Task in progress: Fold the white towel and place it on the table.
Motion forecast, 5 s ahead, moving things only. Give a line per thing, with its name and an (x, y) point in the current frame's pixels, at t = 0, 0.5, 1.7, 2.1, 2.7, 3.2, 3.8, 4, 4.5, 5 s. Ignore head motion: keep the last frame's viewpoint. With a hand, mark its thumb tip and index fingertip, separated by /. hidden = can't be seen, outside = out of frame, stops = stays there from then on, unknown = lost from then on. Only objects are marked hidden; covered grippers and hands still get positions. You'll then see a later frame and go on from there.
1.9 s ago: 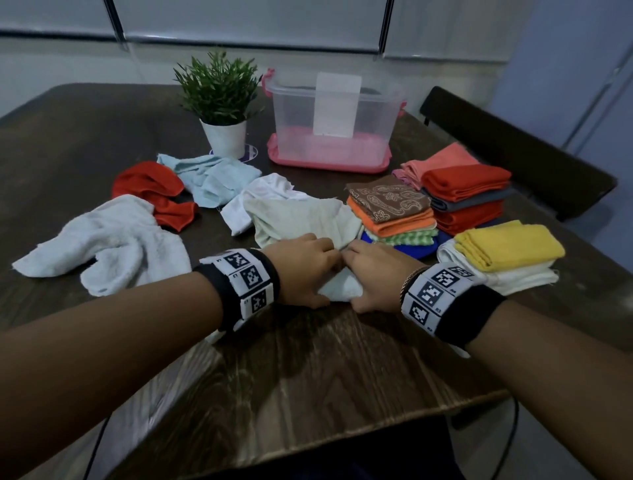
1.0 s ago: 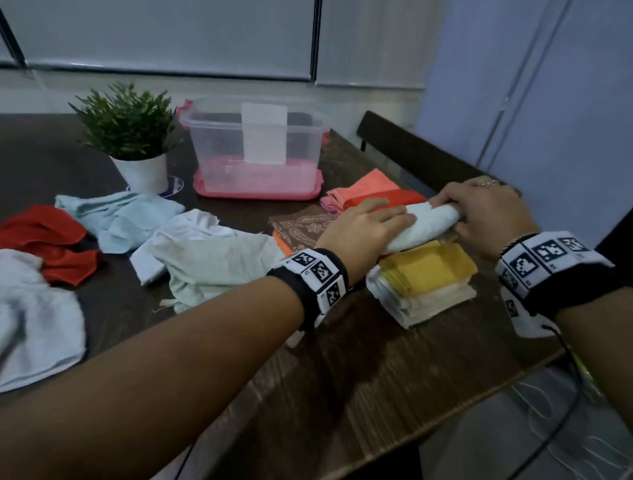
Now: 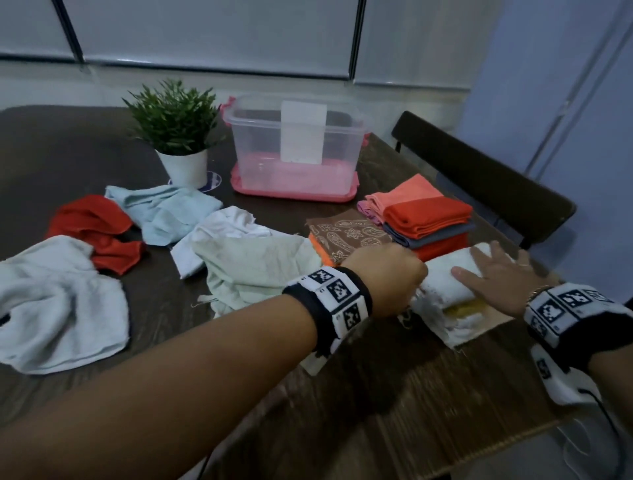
folded fluffy white towel: (459, 275) (378, 328) stops
thin white towel: (216, 234) (232, 225) (156, 168) (239, 162) (258, 225) (257, 241) (272, 211) (282, 207) (260, 192) (250, 160)
left hand: (409, 281)/(408, 281) (204, 244)/(202, 230) (171, 61)/(164, 22) (158, 103)/(177, 91) (229, 64)/(240, 30) (189, 146)/(164, 161) (222, 118)/(231, 177) (226, 123)/(242, 142) (151, 53)/(125, 47) (155, 40)/(147, 43)
right hand: (448, 266)/(472, 248) (336, 252)/(337, 255) (141, 78)/(169, 59) (303, 37)/(264, 32) (196, 155)/(221, 140) (282, 74)/(263, 99) (348, 50)/(284, 70) (349, 54)/(302, 78) (336, 49)/(347, 50) (310, 44)/(311, 34)

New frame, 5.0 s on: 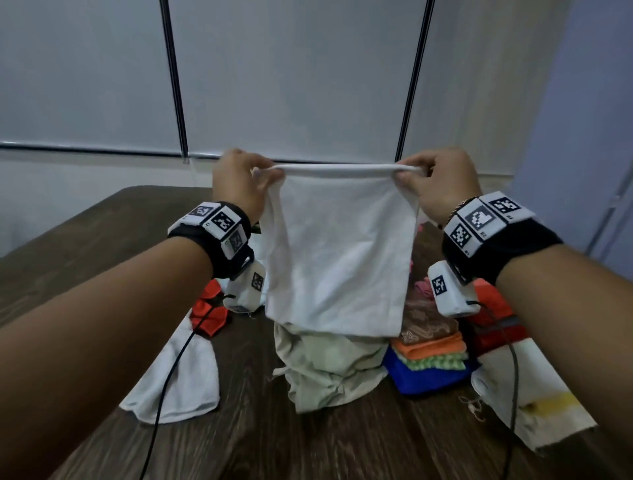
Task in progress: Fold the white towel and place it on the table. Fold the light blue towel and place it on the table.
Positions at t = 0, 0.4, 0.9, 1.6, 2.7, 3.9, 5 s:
thin white towel: (338, 249) (331, 288) (328, 370) (333, 342) (316, 297) (396, 309) (405, 315)
light blue towel: (242, 307) (242, 307) (242, 307) (242, 307) (242, 307) (242, 307) (273, 277)
left hand: (283, 167)/(275, 168) (286, 237)/(270, 238) (278, 331)/(270, 334) (324, 392)/(321, 353) (303, 259)/(321, 254) (358, 305)/(358, 313) (294, 299)/(284, 298)
right hand: (395, 171)/(395, 164) (411, 242)/(398, 250) (402, 327)/(387, 328) (356, 396)/(351, 355) (319, 271)/(318, 288) (394, 299)/(401, 298) (377, 332)/(380, 303)

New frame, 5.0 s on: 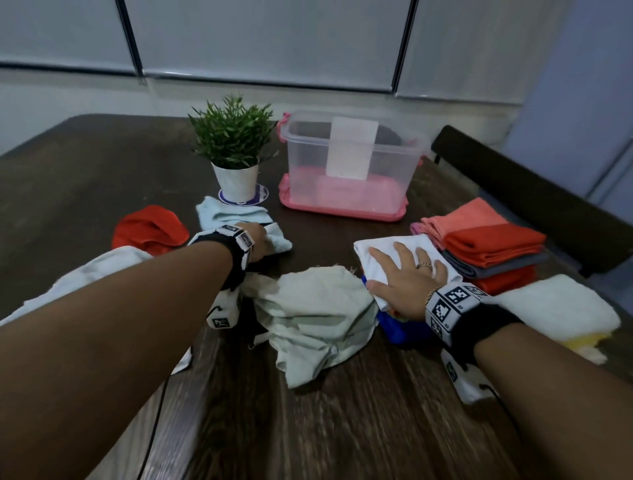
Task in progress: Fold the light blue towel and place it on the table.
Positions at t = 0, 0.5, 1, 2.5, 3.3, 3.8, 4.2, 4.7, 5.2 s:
thin white towel: (401, 262) (408, 269) (425, 302) stops
light blue towel: (240, 221) (281, 228) (318, 206) (351, 202) (303, 318) (298, 311) (274, 322) (282, 322) (287, 248)
left hand: (275, 244)/(265, 244) (288, 212)/(284, 225) (336, 172)/(350, 161) (277, 46)/(281, 75) (268, 263)/(252, 288) (242, 246)/(246, 245) (239, 288)/(225, 299) (243, 279)/(221, 296) (237, 198)/(237, 200)
right hand: (367, 280)/(372, 248) (367, 279)/(373, 247) (327, 192)/(335, 159) (385, 153)/(396, 113) (353, 270)/(366, 269) (331, 286)/(336, 274) (328, 306)/(315, 308) (301, 288)/(329, 294) (353, 165)/(348, 150)

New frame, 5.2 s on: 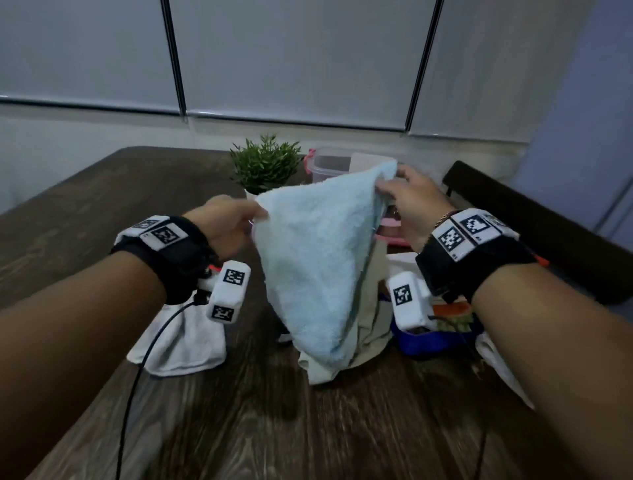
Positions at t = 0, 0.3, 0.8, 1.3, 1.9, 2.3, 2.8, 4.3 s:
light blue towel: (318, 257) (328, 251) (355, 213) (361, 167) (344, 184) (349, 177) (376, 206) (352, 335)
left hand: (275, 218)/(273, 220) (268, 188)/(276, 195) (278, 128)/(278, 131) (267, 82)/(260, 82) (260, 109)/(253, 93) (249, 94)/(246, 94) (380, 52)/(386, 44) (313, 327)/(311, 319)
right hand: (373, 193)/(369, 181) (384, 186)/(385, 173) (438, 119)/(447, 150) (476, 72)/(482, 67) (450, 120)/(453, 115) (469, 105)/(459, 103) (390, 55)/(388, 40) (390, 332)/(385, 327)

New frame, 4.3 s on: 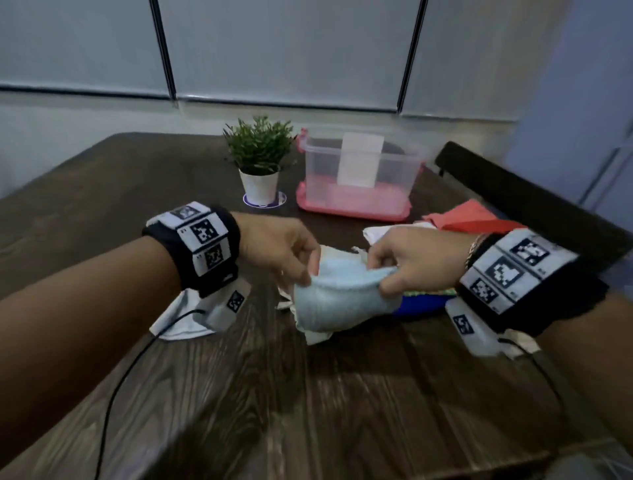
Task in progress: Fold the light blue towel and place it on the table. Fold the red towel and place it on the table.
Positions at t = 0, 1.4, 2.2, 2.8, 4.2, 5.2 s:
light blue towel: (344, 293) (373, 191) (400, 234) (403, 240) (420, 227) (420, 227)
red towel: (198, 225) (198, 225) (198, 225) (225, 225) (313, 192) (331, 151)
crumpled white terry towel: (183, 319) (183, 319) (183, 319) (173, 273) (227, 290) (227, 290)
left hand: (309, 287)/(307, 280) (343, 197)/(354, 174) (358, 238)/(363, 226) (261, 259)/(237, 256) (304, 145)/(314, 148) (228, 15)/(228, 10)
right hand: (379, 288)/(375, 285) (390, 190)/(377, 188) (375, 231)/(386, 230) (372, 244)/(378, 227) (334, 155)/(328, 157) (396, 31)/(409, 53)

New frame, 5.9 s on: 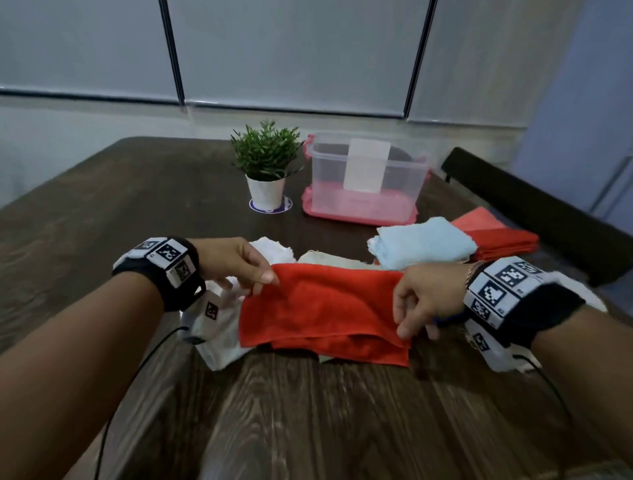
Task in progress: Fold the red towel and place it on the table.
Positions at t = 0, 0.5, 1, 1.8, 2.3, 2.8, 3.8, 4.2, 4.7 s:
red towel: (326, 312) (328, 312) (338, 237) (328, 189) (327, 193) (323, 236) (319, 190) (316, 182) (328, 157)
left hand: (276, 282)/(273, 285) (272, 266)/(272, 260) (243, 193)/(252, 193) (234, 152)/(232, 137) (228, 152)/(232, 138) (246, 146)/(250, 141) (331, 158)/(327, 138) (335, 151)/(327, 131) (326, 81)/(327, 84)
right hand: (398, 335)/(403, 325) (357, 296)/(358, 273) (407, 202)/(413, 208) (416, 180)/(418, 164) (418, 182)/(428, 173) (396, 219)/(396, 213) (366, 113)/(351, 117) (360, 105)/(372, 104) (380, 98)/(389, 92)

